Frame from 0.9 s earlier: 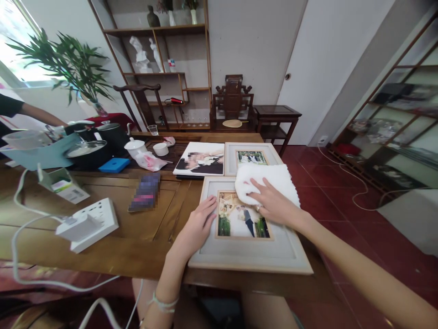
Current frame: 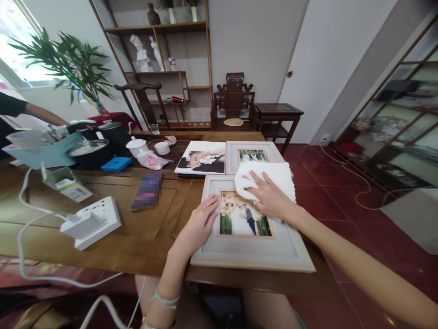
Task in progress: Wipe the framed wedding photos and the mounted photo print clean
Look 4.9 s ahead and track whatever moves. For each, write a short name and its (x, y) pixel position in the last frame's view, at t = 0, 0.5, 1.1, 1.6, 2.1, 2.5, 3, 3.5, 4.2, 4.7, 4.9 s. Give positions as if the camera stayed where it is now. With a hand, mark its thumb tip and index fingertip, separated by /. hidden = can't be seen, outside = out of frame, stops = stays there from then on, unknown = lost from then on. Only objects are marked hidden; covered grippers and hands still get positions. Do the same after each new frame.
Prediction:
white cleaning cloth: (266, 183) (274, 237) (258, 183) (258, 241) (249, 191) (264, 240) (256, 207) (270, 228) (255, 155) (258, 185) (279, 182)
right hand: (257, 201)/(243, 191) (278, 284)/(249, 272) (254, 205)/(236, 197) (264, 288)/(235, 274) (243, 216)/(227, 206) (267, 285)/(238, 274) (246, 235)/(227, 222) (272, 266)/(246, 262) (253, 181)/(242, 181) (270, 204)/(248, 205) (297, 192)/(280, 191)

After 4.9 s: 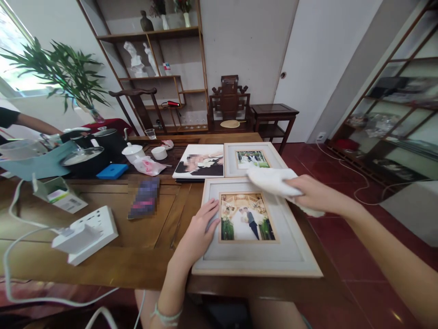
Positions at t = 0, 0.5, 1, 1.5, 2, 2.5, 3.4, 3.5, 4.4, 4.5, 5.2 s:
white cleaning cloth: (279, 184) (271, 180) (298, 245) (265, 186) (261, 237) (245, 188) (298, 221) (296, 221) (301, 237) (298, 238) (290, 252)
framed wedding photo with golden arch scene: (248, 220) (248, 220) (248, 220) (248, 220) (248, 220) (248, 220) (248, 220) (248, 220) (217, 224) (202, 215) (226, 154)
left hand: (218, 218)/(223, 204) (218, 219)/(222, 205) (217, 219)/(221, 205) (219, 219)/(221, 204) (217, 219)/(222, 206) (215, 214)/(219, 199) (212, 215)/(217, 203) (212, 215)/(215, 202) (178, 237)/(175, 226) (162, 236)/(158, 226) (192, 165)/(192, 162)
right hand: (298, 193)/(281, 192) (271, 203)/(254, 198) (299, 284)/(263, 273) (257, 207)/(241, 198) (264, 282)/(236, 267) (235, 210)/(222, 201) (306, 260)/(275, 246) (303, 255)/(277, 243) (312, 277)/(312, 269) (311, 285)/(315, 283) (269, 156)/(264, 154)

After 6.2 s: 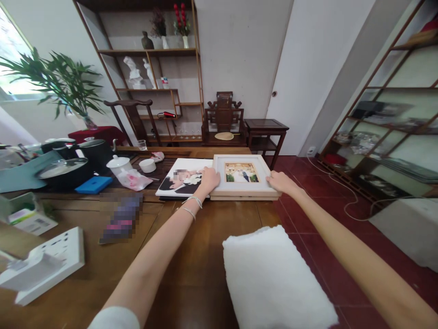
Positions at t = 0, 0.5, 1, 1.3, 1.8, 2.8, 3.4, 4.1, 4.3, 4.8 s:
white cleaning cloth: (274, 277) (274, 277) (274, 277) (274, 277) (274, 277) (274, 277) (274, 277) (337, 261) (304, 244) (303, 220)
white mounted print of bride and groom: (187, 177) (187, 177) (187, 177) (187, 178) (179, 174) (199, 253) (201, 247) (201, 255) (208, 259) (217, 261)

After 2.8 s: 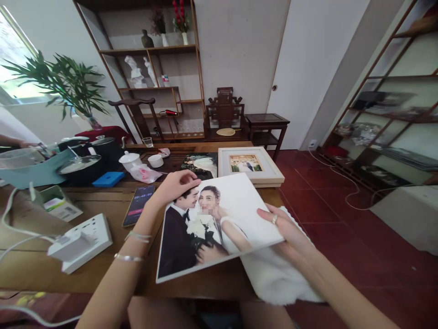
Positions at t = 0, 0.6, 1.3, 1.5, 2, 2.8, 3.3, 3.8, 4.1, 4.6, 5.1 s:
white cleaning cloth: (281, 265) (281, 265) (332, 233) (303, 221) (303, 201) (272, 220) (271, 219) (272, 218) (276, 209) (265, 204) (268, 230)
white mounted print of bride and groom: (215, 222) (214, 223) (215, 230) (221, 233) (228, 235) (230, 233) stops
left hand: (199, 183)/(196, 181) (177, 225)/(184, 223) (177, 234)/(183, 230) (187, 232)/(192, 228) (198, 231)/(201, 228) (199, 232)/(194, 227) (205, 231)/(210, 215) (204, 227)/(207, 213) (204, 229)/(207, 214) (204, 228)/(207, 213) (200, 225)/(206, 213)
right hand: (257, 212)/(251, 204) (287, 265)/(289, 243) (322, 242)/(339, 238) (292, 234)/(300, 229) (303, 223)/(306, 231) (273, 248)/(257, 245) (273, 247)/(257, 244) (275, 245)/(259, 237) (288, 234)/(279, 236) (261, 222)/(249, 216) (270, 258)/(252, 255)

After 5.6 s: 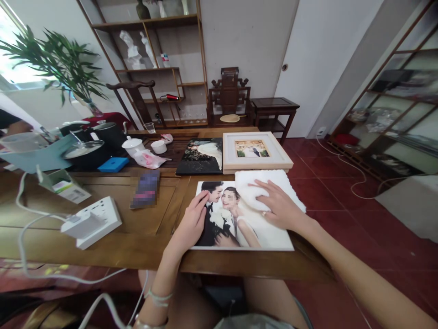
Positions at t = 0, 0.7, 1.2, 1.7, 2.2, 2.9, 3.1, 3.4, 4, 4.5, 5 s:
white cleaning cloth: (268, 191) (275, 229) (265, 197) (261, 212) (262, 193) (264, 185) (263, 192) (258, 231) (251, 218) (262, 216) (280, 222)
right hand: (268, 211)/(254, 206) (286, 267)/(263, 262) (263, 218)/(248, 213) (269, 242)/(249, 237) (261, 215)/(246, 210) (259, 200)/(248, 194) (257, 213)/(245, 207) (268, 270)/(241, 261) (250, 249)/(229, 244) (246, 238)/(230, 229) (280, 249)/(260, 240)

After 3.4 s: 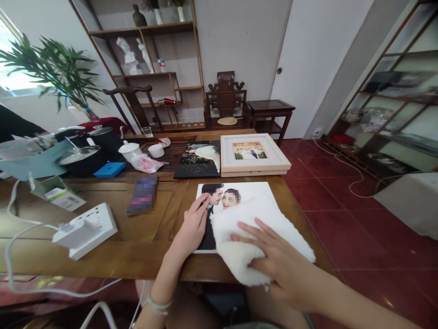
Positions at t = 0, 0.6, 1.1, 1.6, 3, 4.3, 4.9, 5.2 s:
white cleaning cloth: (258, 236) (250, 222) (262, 220) (279, 225) (270, 193) (268, 245) (273, 215) (270, 230)
right hand: (269, 276)/(241, 267) (250, 254)/(228, 250) (246, 244)/(229, 234) (281, 254)/(260, 244) (264, 208)/(259, 206) (280, 286)/(257, 283) (273, 244)/(256, 240) (280, 267)/(257, 260)

